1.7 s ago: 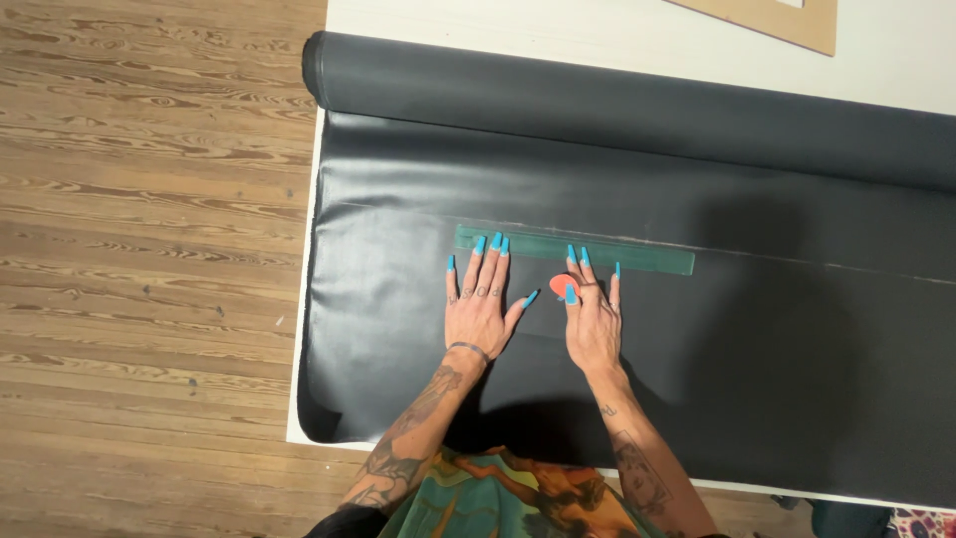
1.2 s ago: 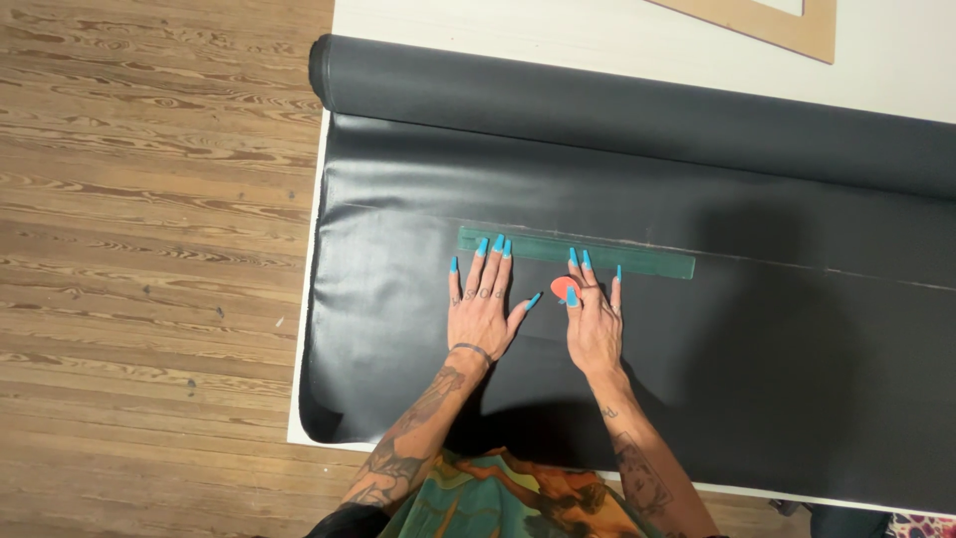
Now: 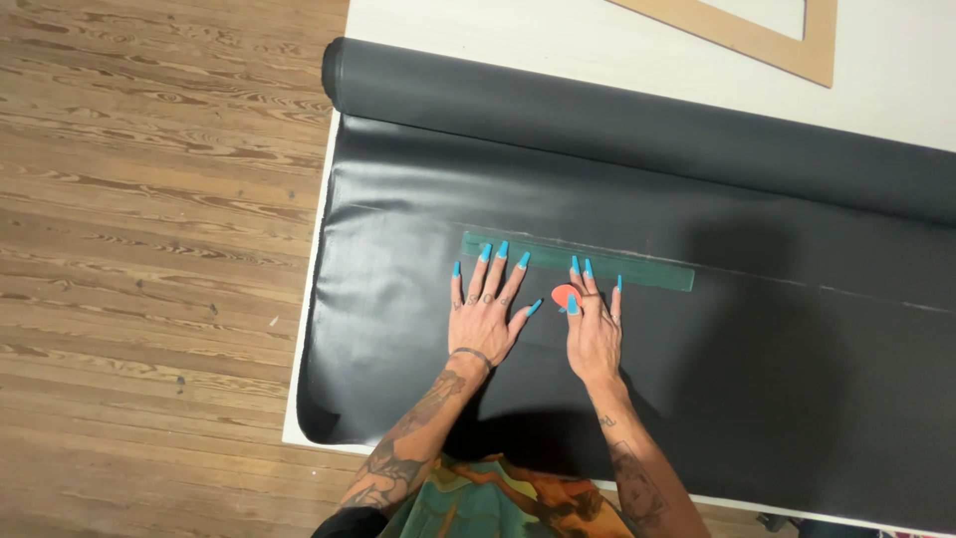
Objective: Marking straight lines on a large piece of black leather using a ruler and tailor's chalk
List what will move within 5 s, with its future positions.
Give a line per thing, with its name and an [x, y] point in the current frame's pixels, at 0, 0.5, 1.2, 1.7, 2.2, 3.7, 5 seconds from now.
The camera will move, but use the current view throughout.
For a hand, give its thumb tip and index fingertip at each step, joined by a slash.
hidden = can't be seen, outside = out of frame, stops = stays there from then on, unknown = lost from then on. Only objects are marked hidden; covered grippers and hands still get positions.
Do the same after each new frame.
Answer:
green transparent ruler: [578, 262] [585, 266] [555, 265] [554, 266] [557, 263] [511, 261] [490, 238]
red tailor's chalk: [566, 296] [510, 231] [470, 220] [463, 222] [463, 221] [579, 289] [509, 277]
left hand: [533, 305]/[527, 261] [530, 308]/[520, 265] [523, 307]/[511, 269] [525, 305]/[512, 267] [528, 303]/[512, 266] [471, 302]/[455, 260] [450, 278]/[424, 233]
right hand: [570, 303]/[570, 303] [511, 238]/[523, 246] [474, 227]/[487, 236] [469, 228]/[479, 242] [470, 226]/[476, 244] [582, 292]/[587, 284] [511, 283]/[514, 287]

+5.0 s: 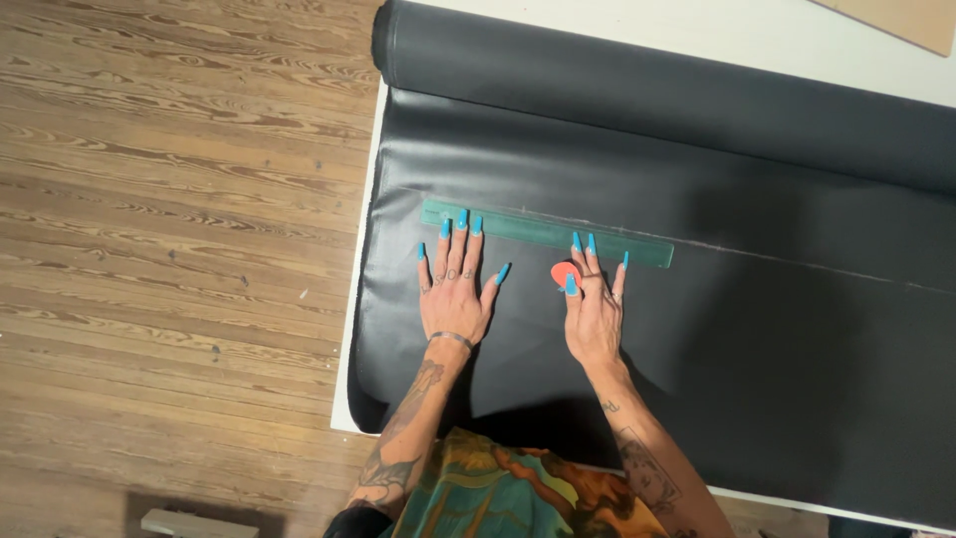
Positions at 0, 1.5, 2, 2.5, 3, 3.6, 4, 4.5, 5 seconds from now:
red tailor's chalk: [565, 275] [561, 275] [560, 276] [559, 276] [558, 277] [559, 276] [557, 278] [560, 256] [424, 184]
right hand: [568, 281]/[570, 285] [564, 283]/[567, 283] [564, 284]/[565, 284] [563, 285]/[564, 283] [561, 284]/[562, 284] [561, 285]/[563, 285] [560, 286]/[562, 288] [564, 266]/[566, 256] [427, 183]/[452, 195]

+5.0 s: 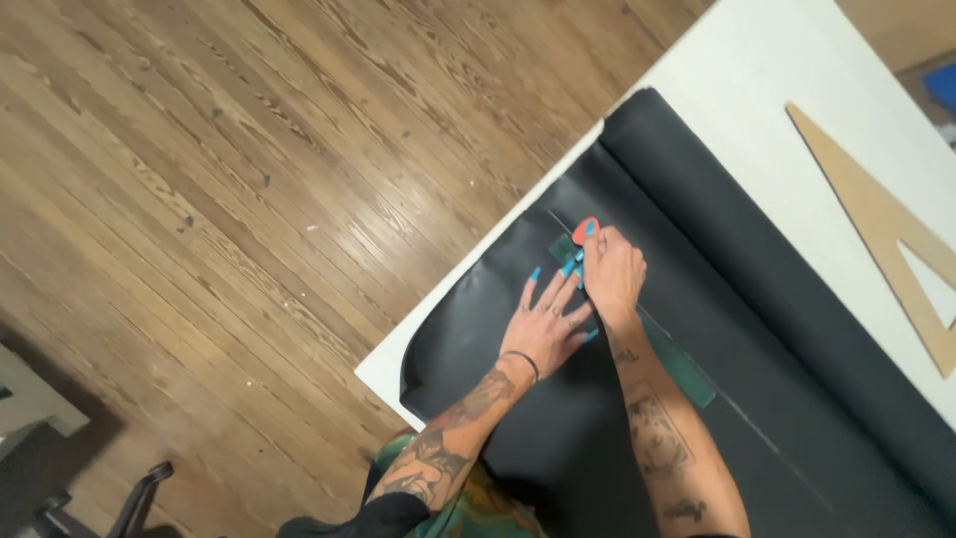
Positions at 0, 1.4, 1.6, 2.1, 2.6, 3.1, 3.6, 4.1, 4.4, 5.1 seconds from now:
green transparent ruler: [645, 332] [639, 329] [637, 326] [624, 320] [650, 341] [626, 353] [745, 527] outside outside outside
red tailor's chalk: [586, 232] [579, 228] [576, 227] [720, 313] outside outside outside outside outside outside
left hand: [584, 335]/[596, 301] [584, 336]/[590, 307] [584, 336]/[588, 308] [589, 341]/[603, 304] [594, 358]/[605, 317] [503, 316]/[507, 269] outside/[679, 503] outside outside outside
right hand: [592, 233]/[599, 253] [587, 227]/[592, 251] [582, 226]/[585, 246] [719, 327]/[706, 330] outside outside outside outside outside outside

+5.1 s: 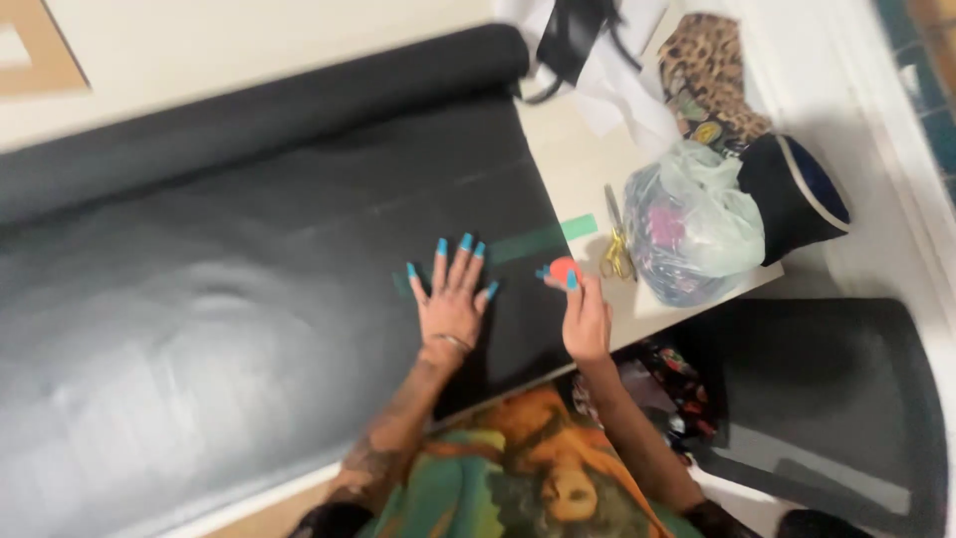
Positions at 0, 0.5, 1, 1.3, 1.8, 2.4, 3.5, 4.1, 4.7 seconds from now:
green transparent ruler: [499, 253] [517, 250] [564, 198] [585, 187] [583, 197] stops
red tailor's chalk: [563, 272] [650, 218] [602, 218] [608, 202] [606, 216] stops
gold-handled scissors: [617, 239] [648, 232] [652, 225] stops
left hand: [491, 291]/[483, 250] [501, 293]/[494, 256] [544, 256]/[525, 219] [568, 244]/[549, 209] [568, 251]/[549, 214] [570, 250]/[552, 213] stops
right hand: [572, 279]/[567, 282] [659, 225]/[655, 226] [611, 222]/[608, 208] [616, 203]/[617, 205] [617, 223]/[619, 224] stops

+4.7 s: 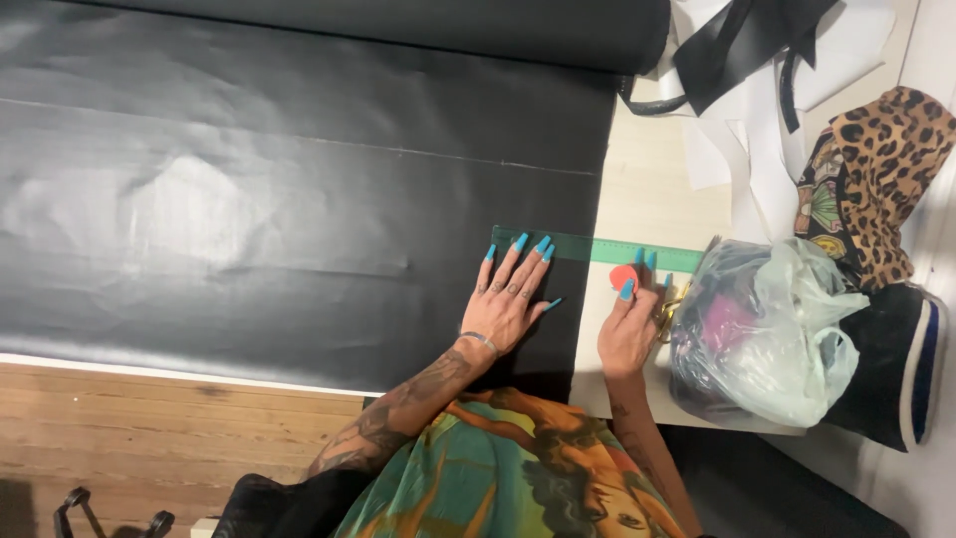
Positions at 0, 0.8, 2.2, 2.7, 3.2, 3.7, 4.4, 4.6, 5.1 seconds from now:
green transparent ruler: [605, 251] [602, 253] [590, 252] [559, 250] [619, 266] [589, 257] [583, 252] [580, 252] [587, 260]
red tailor's chalk: [623, 278] [626, 278] [485, 210] [575, 205] [573, 250] [499, 209] [487, 209] [489, 206] [512, 209]
left hand: [554, 302]/[551, 258] [552, 302]/[550, 259] [536, 298]/[533, 273] [539, 302]/[532, 260] [549, 304]/[547, 264] [540, 300]/[534, 266] stops
right hand: [629, 293]/[630, 295] [631, 295]/[632, 295] [492, 213]/[503, 224] [589, 224]/[586, 215] [581, 263]/[583, 258] [497, 212]/[517, 223] [489, 212]/[505, 224] [491, 212]/[508, 224] [517, 223]/[520, 225]

